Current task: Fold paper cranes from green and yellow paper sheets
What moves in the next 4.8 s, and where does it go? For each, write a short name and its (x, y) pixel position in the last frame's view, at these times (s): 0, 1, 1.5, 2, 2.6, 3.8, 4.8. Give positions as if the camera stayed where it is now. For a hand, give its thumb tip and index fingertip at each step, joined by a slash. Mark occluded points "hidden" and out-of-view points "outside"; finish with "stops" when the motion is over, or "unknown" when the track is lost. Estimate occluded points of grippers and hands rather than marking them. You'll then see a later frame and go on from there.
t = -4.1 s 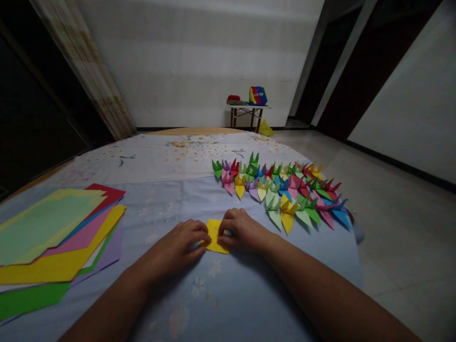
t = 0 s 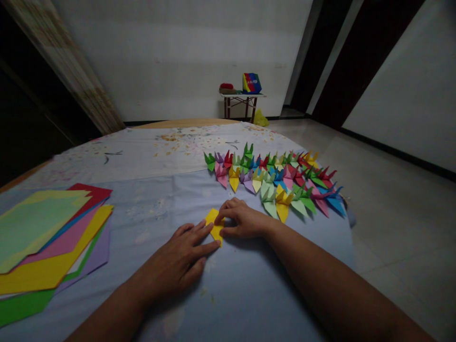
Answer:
left hand: (200, 259)/(222, 246) (198, 266)/(219, 239) (196, 264)/(219, 242) (195, 264)/(220, 243) (195, 263)/(220, 244) (197, 284)/(226, 253) (212, 266)/(225, 240)

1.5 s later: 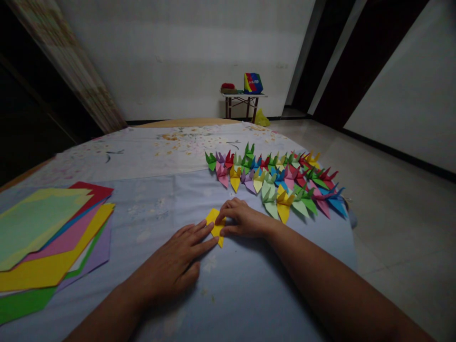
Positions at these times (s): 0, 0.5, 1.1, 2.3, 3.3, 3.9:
left hand: (197, 263)/(220, 242) (195, 263)/(221, 242) (195, 262)/(220, 244) (198, 284)/(227, 253) (212, 265)/(226, 240) (219, 269)/(228, 240)
right hand: (221, 235)/(216, 225) (220, 236)/(215, 221) (220, 237)/(212, 223) (221, 237)/(212, 222) (220, 237)/(213, 223) (221, 220)/(221, 217)

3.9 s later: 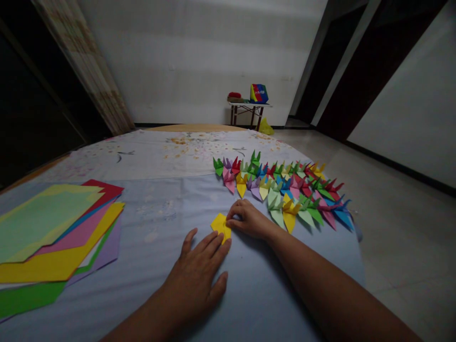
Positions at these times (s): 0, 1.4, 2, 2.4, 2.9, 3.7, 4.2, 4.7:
left hand: (226, 274)/(235, 245) (215, 228)/(213, 224) (223, 225)/(216, 219) (222, 221)/(220, 215) (223, 220)/(221, 217) (222, 219)/(221, 217) (222, 216)/(226, 215) (223, 217)/(218, 209)
right hand: (227, 225)/(227, 221) (224, 226)/(226, 217) (226, 220)/(224, 209) (225, 219)/(227, 217) (223, 220)/(224, 215) (225, 218)/(224, 216) (226, 217)/(225, 216) (225, 214)/(226, 215)

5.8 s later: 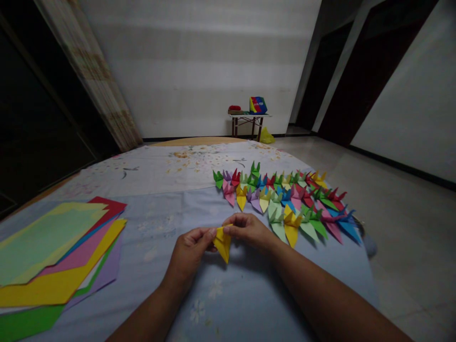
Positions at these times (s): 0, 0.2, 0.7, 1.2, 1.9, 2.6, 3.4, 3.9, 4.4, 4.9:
folded yellow origami paper: (222, 243) (225, 246) (221, 246) (221, 243) (222, 242) (219, 238) (216, 229) (216, 232) (218, 234) (221, 235)
left hand: (219, 231)/(222, 232) (221, 233)/(224, 237) (219, 232)/(219, 237) (217, 228)/(222, 231) (227, 241)/(222, 226) (217, 240)/(216, 219) (211, 231)/(210, 217) (210, 230)/(211, 220) (214, 231)/(213, 221) (217, 233)/(213, 227)
right hand: (224, 230)/(225, 231) (224, 232)/(227, 233) (223, 230)/(224, 235) (226, 229)/(222, 227) (225, 226)/(225, 229) (223, 231)/(226, 226) (227, 238)/(224, 225) (228, 235)/(225, 234) (227, 236)/(230, 234) (230, 223)/(231, 227)

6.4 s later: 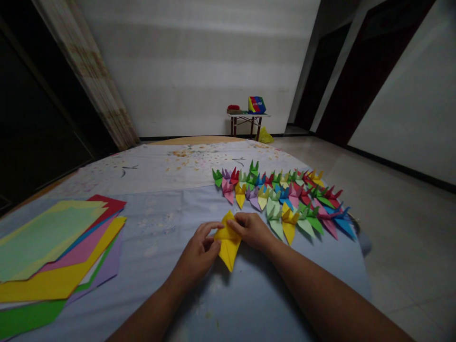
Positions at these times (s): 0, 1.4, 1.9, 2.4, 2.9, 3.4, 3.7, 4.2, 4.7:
folded yellow origami paper: (228, 240) (225, 239) (219, 235) (216, 234) (214, 236) (218, 241) (221, 244) (223, 245) (225, 243)
left hand: (223, 242)/(225, 230) (214, 245)/(228, 230) (210, 242)/(219, 218) (223, 235)/(216, 216) (223, 239)/(218, 221) (219, 252)/(224, 230) (221, 255)/(227, 231) (224, 253)/(227, 227) (225, 253)/(227, 222)
right hand: (229, 222)/(238, 232) (233, 210)/(231, 220) (227, 220)/(226, 225) (223, 225)/(225, 229) (226, 228)/(224, 221) (236, 236)/(227, 235) (233, 236)/(230, 236) (228, 230)/(226, 223) (228, 227)/(228, 210)

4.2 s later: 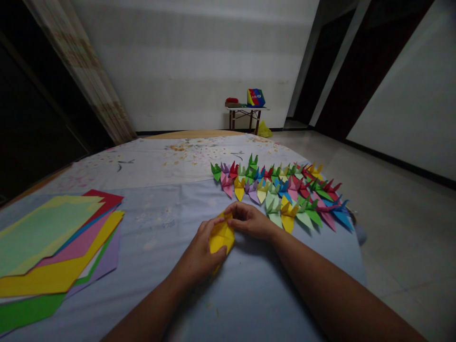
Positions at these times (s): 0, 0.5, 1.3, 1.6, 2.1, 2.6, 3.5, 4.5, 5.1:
left hand: (224, 246)/(226, 220) (224, 246)/(226, 216) (221, 247)/(222, 218) (221, 248)/(225, 222) (235, 264)/(235, 247) (238, 273)/(235, 250) (237, 275)/(237, 251) (238, 270)/(235, 247) (236, 269)/(235, 248)
right hand: (227, 224)/(225, 216) (227, 220)/(226, 203) (232, 232)/(233, 232) (230, 227)/(232, 229) (228, 226)/(228, 230) (226, 228)/(229, 230) (226, 228)/(229, 229) (226, 228)/(229, 230) (221, 223)/(221, 223)

